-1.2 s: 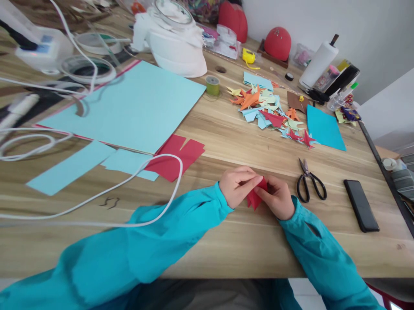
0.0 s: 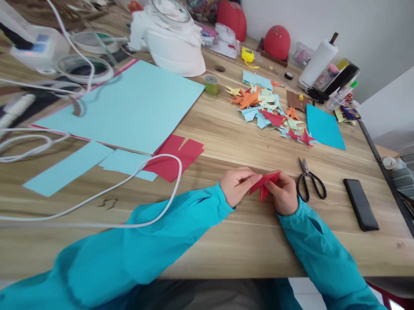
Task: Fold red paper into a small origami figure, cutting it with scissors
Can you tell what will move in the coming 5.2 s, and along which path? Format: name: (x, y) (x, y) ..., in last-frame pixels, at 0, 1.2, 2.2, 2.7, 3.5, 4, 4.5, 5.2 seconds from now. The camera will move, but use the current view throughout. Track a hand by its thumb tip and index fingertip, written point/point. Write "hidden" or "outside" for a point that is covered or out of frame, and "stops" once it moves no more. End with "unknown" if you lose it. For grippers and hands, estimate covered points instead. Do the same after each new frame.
folded red paper star: (265, 183) (262, 183) (258, 190) (263, 189) (264, 188) (251, 183) (250, 183) (255, 170)
left hand: (262, 176)/(261, 184) (259, 180)/(260, 177) (265, 195)/(267, 187) (256, 188)/(262, 186) (261, 186)/(262, 182) (263, 175)/(265, 172) (263, 167)/(261, 171) (265, 156)/(260, 159)
right hand: (263, 181)/(265, 179) (260, 183)/(262, 180) (255, 192)/(257, 190) (256, 191)/(255, 189) (252, 193)/(253, 191) (248, 181)/(249, 177) (247, 182)/(248, 177) (249, 166)/(249, 165)

